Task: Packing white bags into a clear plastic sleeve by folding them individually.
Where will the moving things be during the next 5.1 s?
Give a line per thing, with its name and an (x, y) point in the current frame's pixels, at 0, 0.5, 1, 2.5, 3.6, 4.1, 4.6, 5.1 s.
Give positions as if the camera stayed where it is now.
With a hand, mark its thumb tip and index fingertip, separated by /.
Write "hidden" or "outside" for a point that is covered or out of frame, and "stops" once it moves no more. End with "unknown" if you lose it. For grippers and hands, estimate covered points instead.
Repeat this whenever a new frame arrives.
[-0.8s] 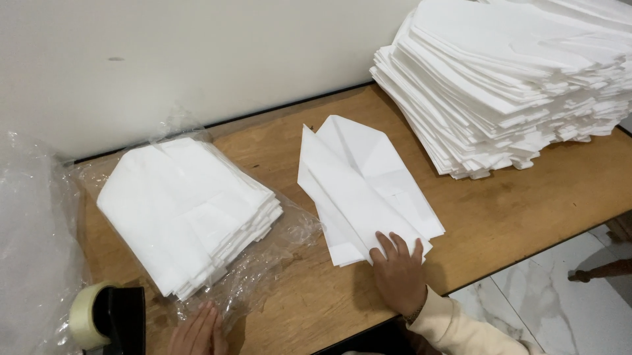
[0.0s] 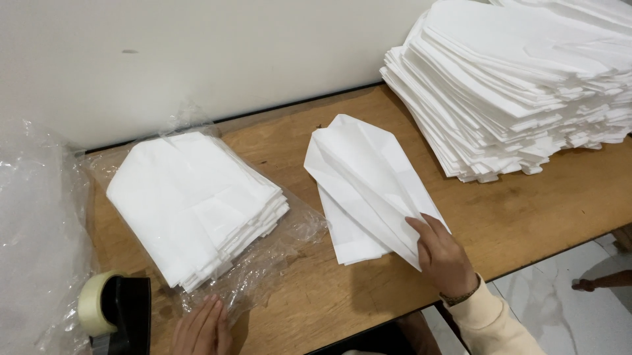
white fabric bag: (370, 195) (377, 191) (381, 209) (321, 290) (213, 327) (262, 275) (203, 239) (173, 233)
clear plastic sleeve of white bags: (199, 210) (199, 210) (199, 210) (184, 208) (192, 218) (198, 226) (197, 228) (184, 228)
left hand: (223, 307)/(222, 302) (223, 306)/(222, 305) (218, 312)/(214, 309) (224, 199)/(202, 230) (234, 243)/(225, 262) (245, 253)/(232, 275) (237, 267)/(238, 280) (222, 276)/(234, 279)
right hand: (427, 235)/(411, 224) (405, 254)/(423, 229) (428, 247)/(420, 238) outside (244, 337)/(235, 295) (318, 280)/(340, 251) (252, 269)/(250, 269) (228, 259)/(220, 244)

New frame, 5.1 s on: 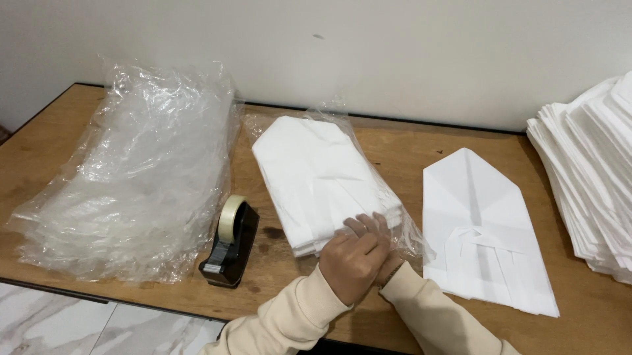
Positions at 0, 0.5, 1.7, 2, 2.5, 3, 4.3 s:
white fabric bag: (324, 187) (320, 170) hidden hidden hidden hidden hidden
clear plastic sleeve of white bags: (324, 187) (322, 179) (332, 172) stops
left hand: (378, 235)/(378, 243) (384, 250)/(378, 257) (397, 221)/(396, 219) (396, 222)/(396, 222) (400, 220)/(400, 223) (399, 224)/(397, 226) (374, 237)/(377, 241)
right hand: (360, 227)/(352, 212) (341, 221)/(324, 202) (471, 258)/(470, 245) (522, 280)/(553, 280) (509, 286)/(558, 290) (544, 284)/(568, 280) (514, 295)/(496, 260)

